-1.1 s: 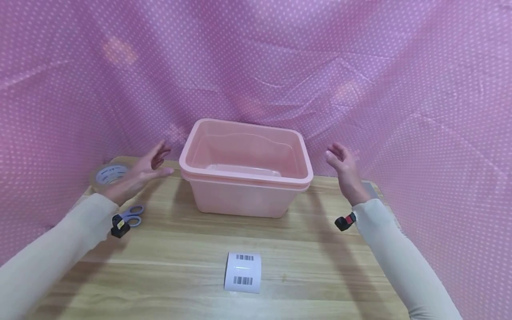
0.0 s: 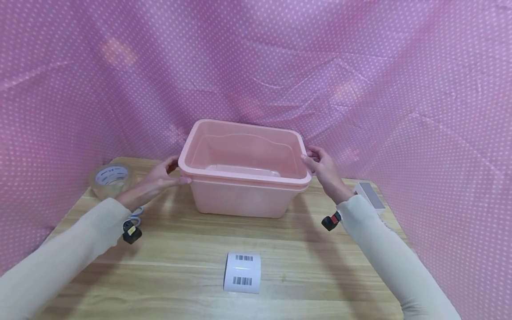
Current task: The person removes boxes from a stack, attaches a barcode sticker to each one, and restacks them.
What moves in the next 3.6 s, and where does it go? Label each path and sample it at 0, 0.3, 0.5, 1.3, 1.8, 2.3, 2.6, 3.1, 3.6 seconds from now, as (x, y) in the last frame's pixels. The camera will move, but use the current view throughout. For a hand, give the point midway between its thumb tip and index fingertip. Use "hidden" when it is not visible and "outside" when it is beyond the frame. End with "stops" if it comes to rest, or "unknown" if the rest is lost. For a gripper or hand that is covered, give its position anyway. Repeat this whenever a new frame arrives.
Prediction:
pink plastic bin: (245, 161) (245, 161) (244, 161) (244, 162) (244, 158) (242, 156) (242, 154) (242, 147) (246, 135)
right hand: (302, 151) (296, 153) (296, 154) (296, 157) (295, 152) (294, 148) (293, 146) (295, 139) (303, 131)

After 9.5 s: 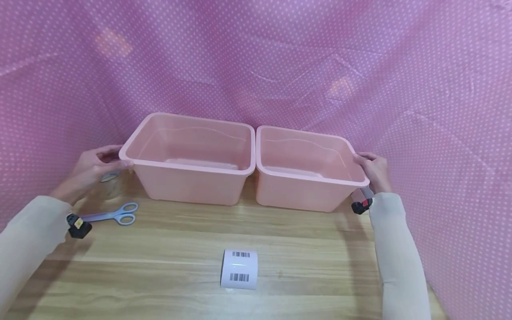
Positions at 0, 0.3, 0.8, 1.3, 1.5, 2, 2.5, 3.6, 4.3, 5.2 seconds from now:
left hand: (125, 155) (125, 155) (125, 152) (124, 145) (128, 144) (139, 144) (170, 163) (211, 224) (217, 244) (227, 261)
right hand: (350, 155) (353, 154) (353, 156) (354, 153) (354, 152) (350, 150) (329, 159) (253, 216) (247, 241) (238, 255)

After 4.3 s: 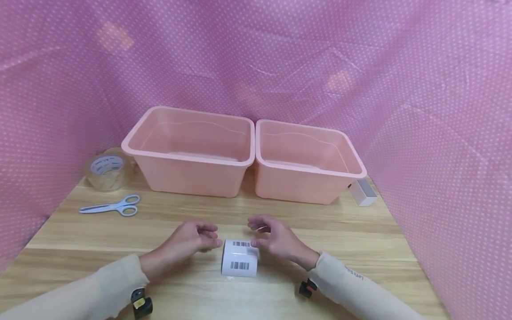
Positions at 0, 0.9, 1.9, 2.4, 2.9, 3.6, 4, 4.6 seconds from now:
white sticker backing sheet: (240, 258) (239, 260) (239, 257) (240, 248) (242, 228) (243, 214) stops
white barcode sticker: (242, 244) (242, 246) (242, 243) (241, 234) (240, 211) (241, 198) stops
left hand: (217, 235) (226, 251) (228, 244) (233, 233) (234, 215) (238, 201) stops
right hand: (246, 232) (238, 246) (236, 243) (236, 235) (238, 216) (240, 202) stops

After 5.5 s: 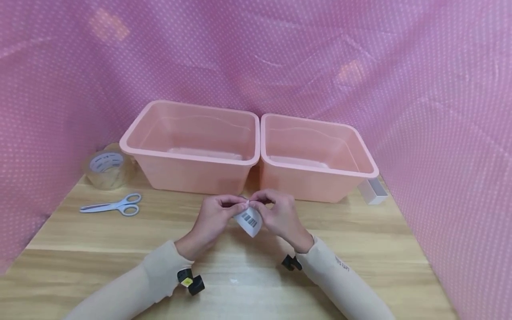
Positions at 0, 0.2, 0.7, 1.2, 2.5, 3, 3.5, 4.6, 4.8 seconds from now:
white sticker backing sheet: (249, 218) (248, 219) (248, 223) (245, 222) (247, 220) (247, 221) (249, 222) (243, 239) (245, 244)
white barcode sticker: hidden hidden (253, 208) (253, 205) (264, 206) stops
left hand: (244, 203) (244, 203) (244, 205) (241, 205) (240, 206) (238, 207) (238, 208) (238, 220) (240, 226)
right hand: (247, 202) (247, 202) (250, 203) (252, 200) (262, 195) (266, 193) (270, 191) stops

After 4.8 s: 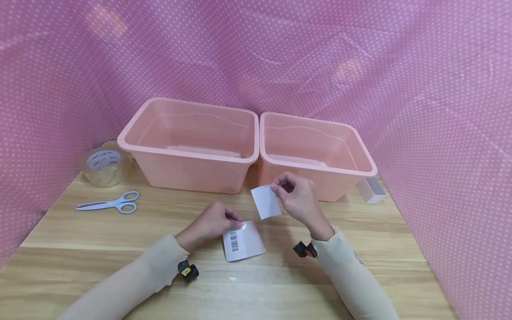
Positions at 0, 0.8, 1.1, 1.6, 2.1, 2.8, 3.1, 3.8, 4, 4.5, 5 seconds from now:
white barcode sticker: (266, 202) (261, 204) (256, 211) (253, 211) (248, 214) (228, 207) (217, 198) (192, 170) (191, 169) (188, 170) (185, 169)
left hand: (238, 224) (245, 216) (250, 217) (247, 220) (244, 215) (215, 197) (202, 188) (173, 167) stops
right hand: (269, 188) (265, 188) (260, 195) (257, 199) (256, 199) (245, 204) (234, 198) (205, 186) (198, 182) (193, 179) (193, 177)

